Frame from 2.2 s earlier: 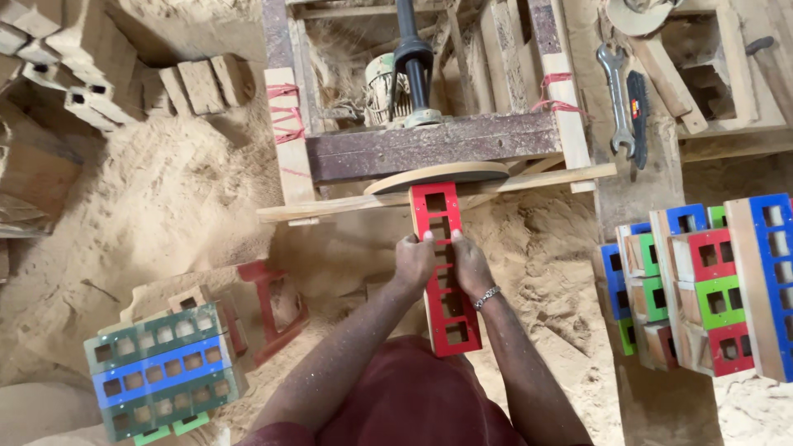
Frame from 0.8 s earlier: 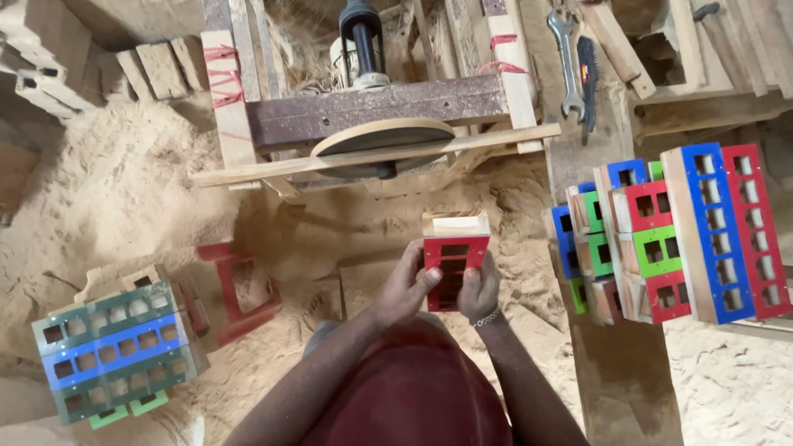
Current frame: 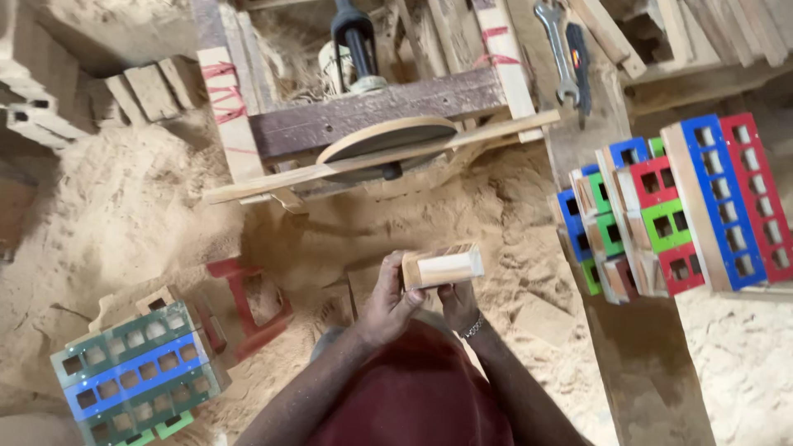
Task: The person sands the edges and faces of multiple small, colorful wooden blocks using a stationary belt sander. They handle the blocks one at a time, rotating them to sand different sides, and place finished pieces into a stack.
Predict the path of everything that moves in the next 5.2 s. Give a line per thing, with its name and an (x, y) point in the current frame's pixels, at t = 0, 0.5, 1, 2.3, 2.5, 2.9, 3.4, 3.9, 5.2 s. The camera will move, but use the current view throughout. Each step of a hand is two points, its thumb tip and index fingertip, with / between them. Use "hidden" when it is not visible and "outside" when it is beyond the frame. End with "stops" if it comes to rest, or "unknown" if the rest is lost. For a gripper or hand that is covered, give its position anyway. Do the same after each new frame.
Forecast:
red-faced wooden block with square holes: (441, 273) (418, 251) (388, 223) (456, 205) (468, 206) (494, 186) (510, 290) (463, 270) (386, 212)
left hand: (423, 290)/(419, 252) (401, 228)/(404, 221) (363, 183)/(376, 190) (435, 166)/(441, 177) (447, 166)/(454, 176) (475, 153)/(482, 165) (498, 310)/(500, 269) (442, 285)/(434, 265) (351, 237)/(358, 227)
right hand: (446, 286)/(433, 263) (436, 252)/(423, 240) (398, 197)/(393, 181) (468, 180)/(461, 169) (481, 179)/(474, 168) (510, 168)/(495, 168) (505, 305)/(505, 274) (455, 286)/(473, 254) (470, 207)/(454, 207)

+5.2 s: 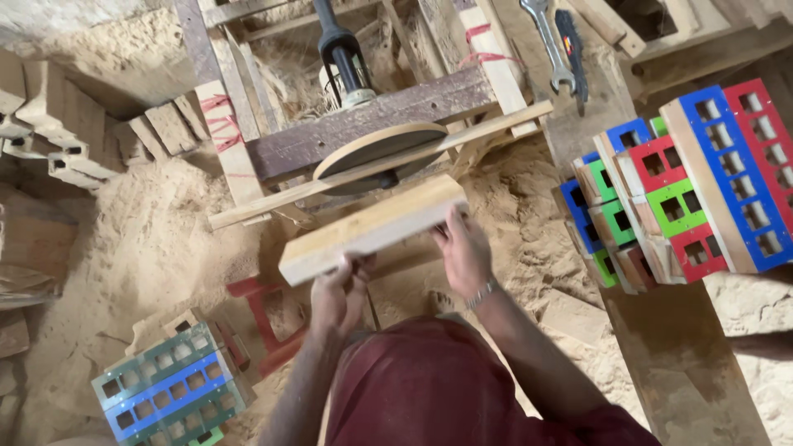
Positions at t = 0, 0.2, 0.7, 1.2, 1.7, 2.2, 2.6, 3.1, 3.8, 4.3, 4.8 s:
red-faced wooden block with square holes: (374, 229) (345, 202) (325, 176) (386, 152) (431, 128) (689, 179) (643, 177) (658, 190) hidden hidden hidden
dark green-faced wooden block with square holes: (182, 422) (182, 422) (182, 422) (182, 422) (182, 422) (182, 422) (182, 422) (182, 422) (182, 422) (163, 392) (212, 385)
left hand: (343, 258)/(350, 247) (317, 216)/(326, 214) (300, 185)/(305, 185) (375, 155)/(381, 154) (411, 138)/(422, 137) (523, 266)/(518, 274) (538, 284)/(536, 283) (508, 300)/(511, 297) (241, 363)/(221, 370) (232, 357)/(203, 376) (248, 375)/(242, 372)
right hand: (456, 213)/(441, 215) (418, 175)/(408, 180) (392, 147)/(391, 155) (468, 117)/(461, 129) (517, 96)/(501, 106) (655, 149)/(700, 138) (625, 120)/(635, 113) (583, 156)/(619, 125) (454, 306)/(461, 300) (434, 290)/(439, 283) (363, 295)/(365, 283)

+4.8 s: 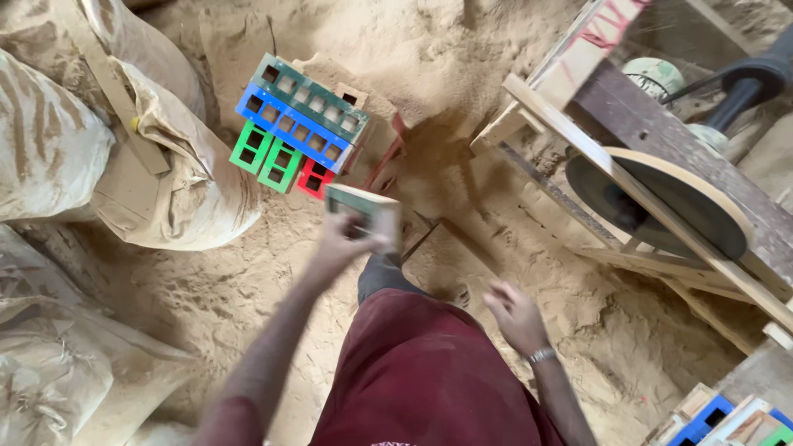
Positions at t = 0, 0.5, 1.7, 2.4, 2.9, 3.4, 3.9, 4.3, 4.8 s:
dark green-faced wooden block with square holes: (362, 216) (533, 296) (563, 178) (705, 300) (771, 395) (687, 440) (596, 223) (598, 196) (696, 297)
left hand: (385, 244)/(371, 226) (505, 357)/(495, 304) (509, 163)/(516, 165) (630, 266)/(624, 272) (667, 329)/(657, 332) (574, 363)/(590, 320) (535, 195)/(534, 195) (538, 173)/(535, 180) (623, 264)/(613, 274)
right hand: (490, 299)/(493, 289) (537, 363)/(548, 335) (636, 244)/(603, 237) (759, 359)/(720, 358) outside/(777, 431) outside (659, 282)/(630, 287) (664, 257)/(635, 258) (756, 353)/(728, 351)

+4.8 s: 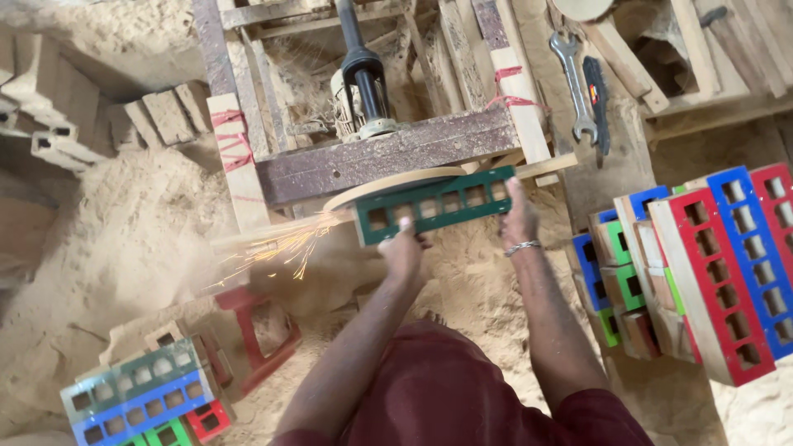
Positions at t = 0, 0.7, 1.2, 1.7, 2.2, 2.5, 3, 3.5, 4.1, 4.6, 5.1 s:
dark green-faced wooden block with square holes: (436, 206) (491, 297) (436, 309) (390, 280) (425, 267) (460, 261) (478, 275) (396, 282) (445, 264) (475, 243) (461, 332)
left hand: (405, 217)/(411, 227) (443, 304)/(424, 290) (422, 298)/(423, 285) (364, 250)/(381, 259) (405, 239)/(415, 247) (438, 233)/(444, 242) (457, 250)/(459, 255) (370, 251)/(385, 259) (424, 236)/(433, 244) (461, 215)/(464, 229) (468, 364)/(455, 322)
right hand: (513, 179)/(504, 193) (527, 292)/(544, 275) (449, 290)/(437, 275) (393, 237)/(379, 256) (436, 225)/(419, 242) (468, 217)/(450, 230) (485, 235)/(465, 244) (398, 236)/(386, 253) (454, 219)/(434, 233) (485, 198)/(467, 215) (493, 340)/(491, 301)

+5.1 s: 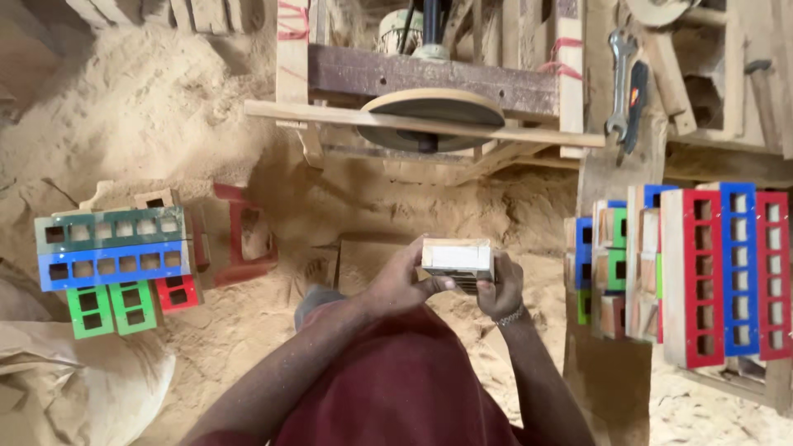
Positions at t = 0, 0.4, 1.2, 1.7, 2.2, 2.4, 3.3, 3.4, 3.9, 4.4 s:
dark green-faced wooden block with square holes: (457, 263) (393, 236) (337, 130) (391, 139) (467, 156) (489, 160) (469, 245) (451, 228) (363, 133) (419, 143)
left hand: (458, 285)/(458, 246) (372, 233)/(364, 214) (289, 130)/(298, 136) (345, 135)/(354, 143) (427, 156)/(418, 168) (451, 156)/(453, 169) (401, 251)/(395, 219) (384, 236)/(378, 207) (320, 135)/(326, 138) (383, 145)/(380, 143)
right hand: (483, 282)/(491, 250) (438, 248)/(455, 225) (422, 138)/(407, 163) (475, 145)/(458, 167) (550, 159)/(529, 175) (570, 164)/(549, 183) (580, 279)/(547, 231) (561, 257)/(524, 227) (446, 141)/(431, 160) (505, 149)/(488, 162)

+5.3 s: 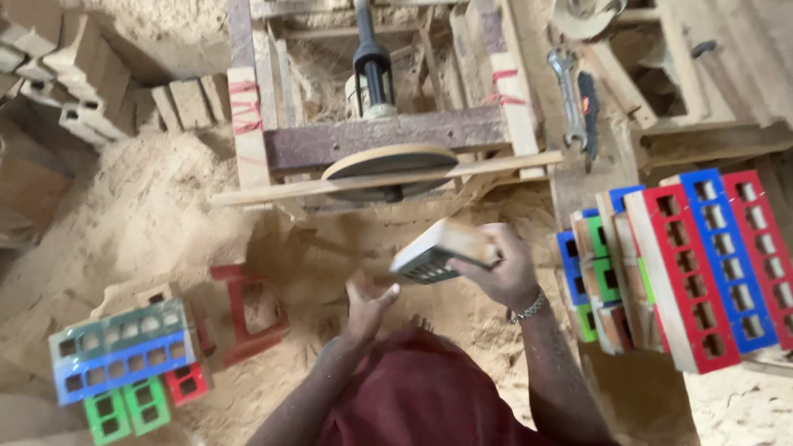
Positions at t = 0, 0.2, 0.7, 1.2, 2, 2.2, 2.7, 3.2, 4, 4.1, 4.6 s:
dark green-faced wooden block with square holes: (444, 251) (429, 278) (390, 260) (375, 243) (456, 236) (459, 235) (397, 263) (380, 247) (436, 241) (443, 239) (477, 235)
left hand: (399, 284)/(382, 268) (407, 302)/(398, 255) (366, 226)/(382, 233) (356, 207)/(367, 219) (440, 201)/(444, 215) (449, 216)/(448, 218) (380, 237)/(389, 235) (360, 208)/(371, 221) (418, 203)/(424, 218) (426, 202)/(431, 216) (457, 201)/(462, 215)
right hand: (458, 261)/(480, 236) (428, 293)/(447, 256) (396, 218)/(381, 232) (381, 195)/(372, 214) (465, 190)/(451, 207) (474, 203)/(464, 215) (410, 224)/(398, 226) (388, 199)/(381, 215) (449, 193)/(434, 211) (455, 191)/(443, 211) (484, 186)/(473, 202)

